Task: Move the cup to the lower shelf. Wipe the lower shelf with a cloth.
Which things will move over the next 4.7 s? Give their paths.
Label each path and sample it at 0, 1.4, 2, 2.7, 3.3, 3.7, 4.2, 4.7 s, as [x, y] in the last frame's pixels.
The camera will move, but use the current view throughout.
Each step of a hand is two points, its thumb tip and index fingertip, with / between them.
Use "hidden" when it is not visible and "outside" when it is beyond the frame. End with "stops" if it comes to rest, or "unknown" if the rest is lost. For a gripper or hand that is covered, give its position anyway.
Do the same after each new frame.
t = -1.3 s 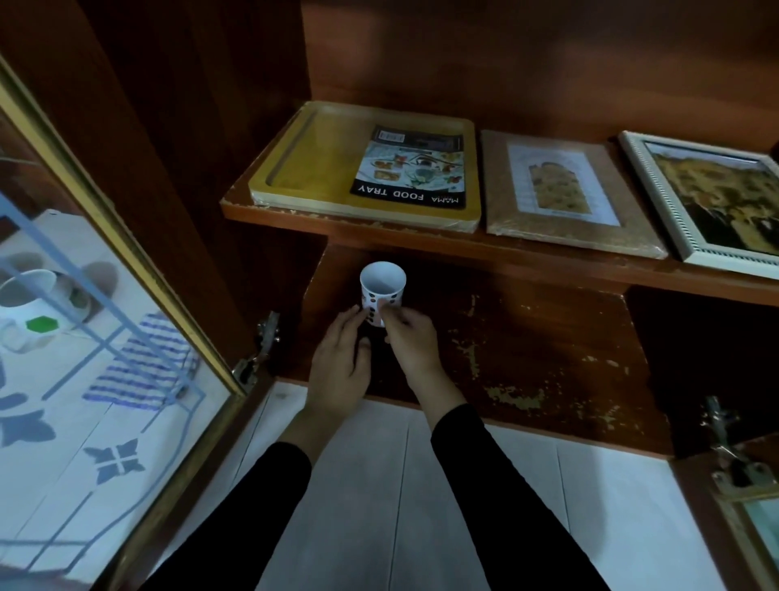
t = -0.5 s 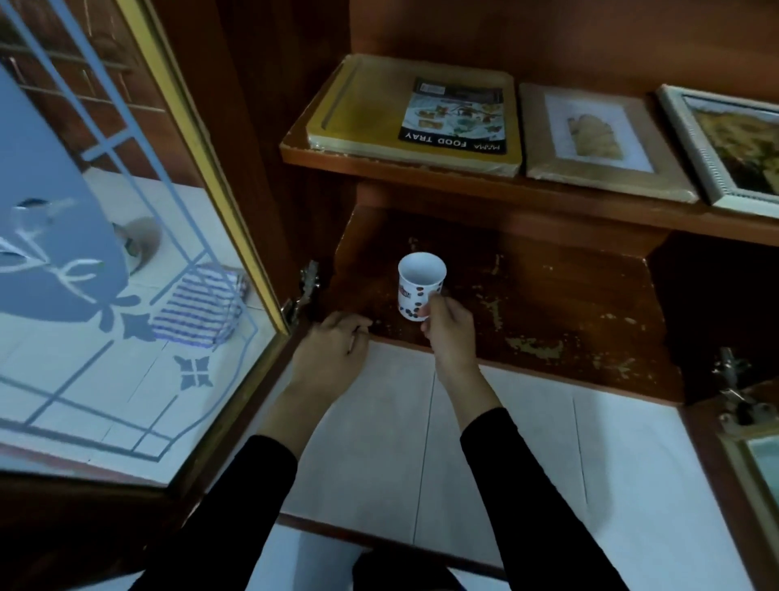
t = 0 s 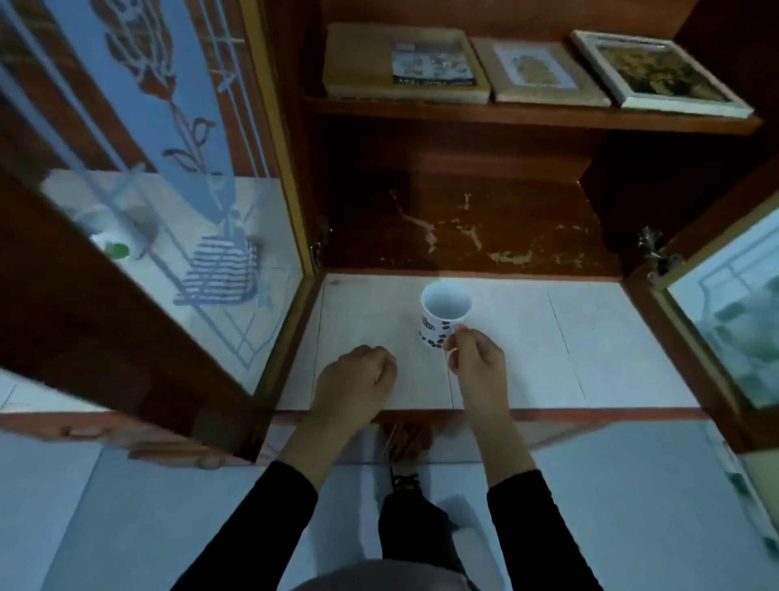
white patterned cup: [444, 313] [137, 589] outside [35, 265] [41, 259] [48, 259] stops
left hand: [389, 360]/[390, 363] outside/[71, 571] outside [9, 296]/[16, 255] [22, 288]/[27, 248] [22, 298]/[25, 261] [14, 318]/[15, 277] [28, 380]/[68, 346]
right hand: [461, 327]/[446, 353] outside outside [52, 273]/[32, 292] [59, 273]/[36, 290] [48, 271]/[57, 297] [40, 284]/[69, 280] [109, 376]/[126, 348]

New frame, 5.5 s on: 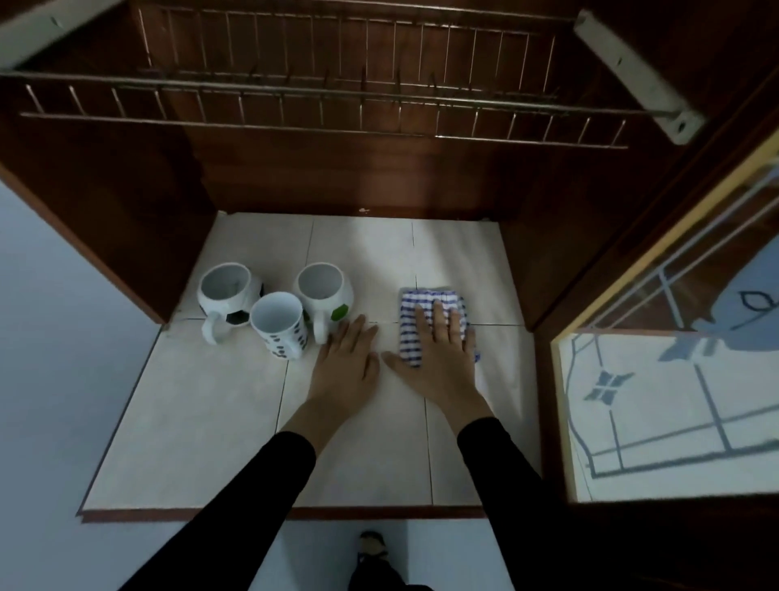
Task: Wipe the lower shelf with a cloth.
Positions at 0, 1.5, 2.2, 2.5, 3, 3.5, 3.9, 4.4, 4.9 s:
blue and white checked cloth: [435, 324] [433, 489] outside outside outside outside outside [775, 285] [748, 264]
left hand: [373, 354]/[370, 331] [369, 522]/[375, 472] outside outside outside/[755, 577] [763, 422]/[734, 409] [705, 317]/[681, 299] [669, 290]/[652, 263] [663, 291]/[651, 263]
right hand: [386, 351]/[422, 302] [427, 539]/[419, 477] outside outside outside outside outside [757, 295]/[745, 280] outside/[763, 250]

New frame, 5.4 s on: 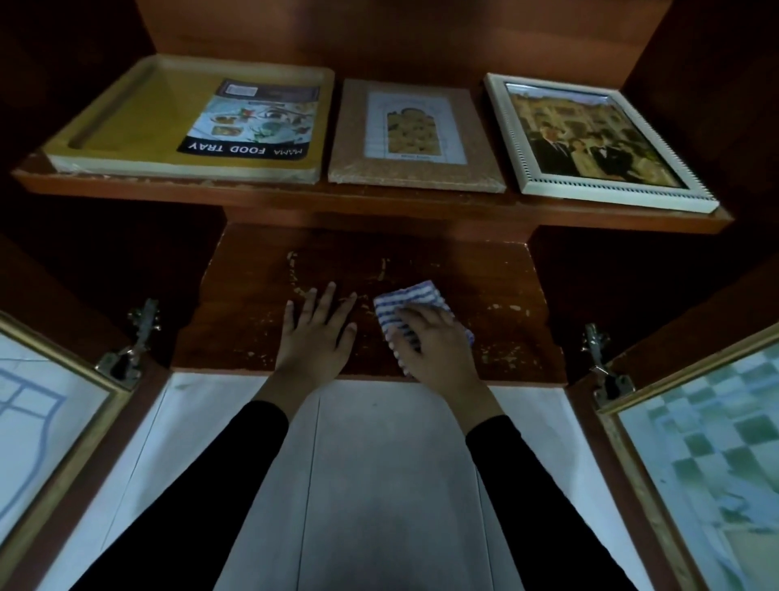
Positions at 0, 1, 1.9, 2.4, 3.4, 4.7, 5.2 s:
blue and white checked cloth: [416, 317] [499, 312] [525, 325] [415, 330] [492, 279] [497, 268] [435, 294]
left hand: [352, 322]/[351, 288] [361, 361]/[341, 303] [358, 360]/[334, 292] [354, 360]/[327, 291] stops
right hand: [394, 330]/[400, 316] [471, 310]/[481, 287] [495, 327]/[501, 305] [397, 356]/[393, 331] [463, 283]/[473, 254] [471, 268]/[478, 246] [416, 303]/[411, 278]

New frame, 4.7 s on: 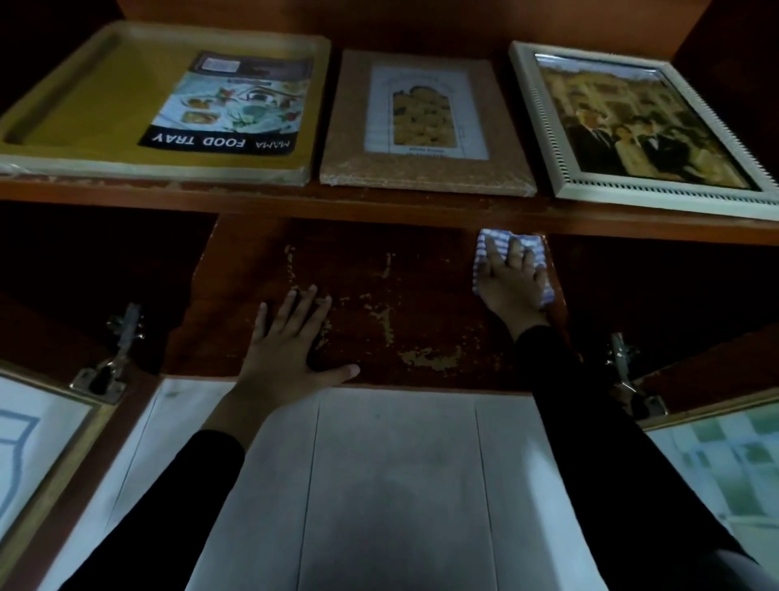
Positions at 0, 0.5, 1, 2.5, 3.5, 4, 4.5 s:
blue and white checked cloth: [512, 264] [445, 293] [438, 261] [479, 289] [386, 318] [418, 279] [532, 300]
left hand: [356, 367]/[326, 290] [356, 367]/[327, 291] [356, 368]/[325, 290] [343, 377]/[308, 300] [343, 387]/[308, 304] stops
right hand: [484, 264]/[492, 238] [424, 304]/[419, 275] [412, 266]/[417, 238] [451, 293]/[458, 261] [360, 338]/[354, 309] [393, 288]/[397, 257] [505, 299]/[511, 269]

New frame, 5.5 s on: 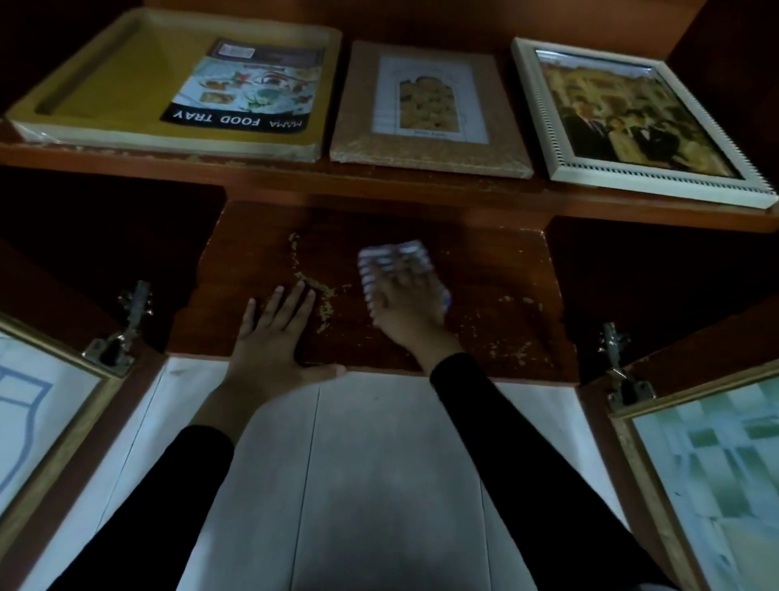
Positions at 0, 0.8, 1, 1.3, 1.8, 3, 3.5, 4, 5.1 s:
blue and white checked cloth: [400, 278] [402, 257] [402, 291] [523, 265] [395, 283] [429, 284] [538, 325] [357, 323] [395, 264]
left hand: [344, 367]/[309, 287] [344, 365]/[316, 283] [344, 367]/[315, 288] [346, 366]/[316, 287] [342, 366]/[314, 287] [310, 351]/[282, 298] [297, 354]/[269, 304] [257, 367]/[232, 322] [194, 386]/[128, 336]
right hand: [376, 288]/[376, 259] [379, 268]/[380, 239] [380, 308]/[375, 279] [496, 262]/[505, 238] [374, 297]/[370, 268] [403, 289]/[408, 257] [508, 327]/[515, 298] [331, 342]/[325, 309] [366, 269]/[369, 240]

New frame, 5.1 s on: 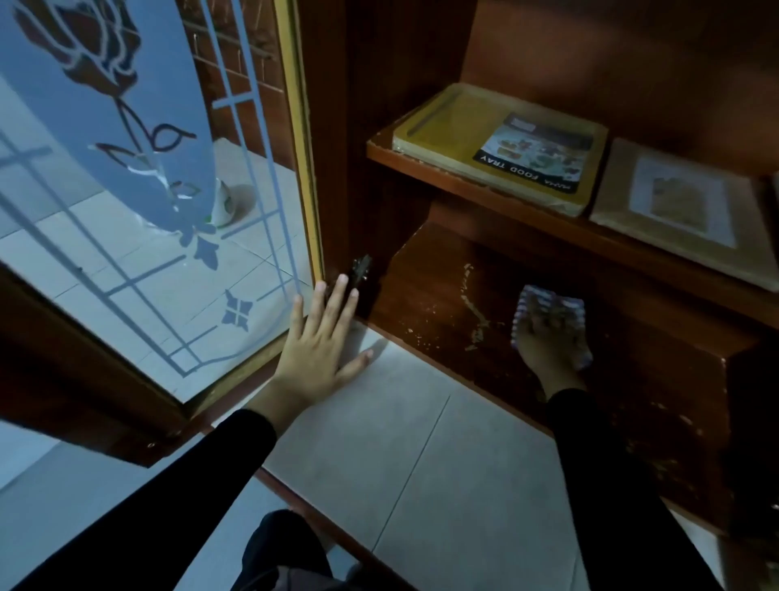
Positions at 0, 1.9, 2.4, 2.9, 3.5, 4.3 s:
blue and white checked cloth: [551, 324] hidden [568, 315] [542, 314] [622, 372] [568, 377]
left hand: [372, 344]/[346, 288] [432, 331]/[423, 291] [450, 336]/[443, 294] [454, 337]/[452, 297] [457, 352]/[449, 308] [460, 360]/[462, 321]

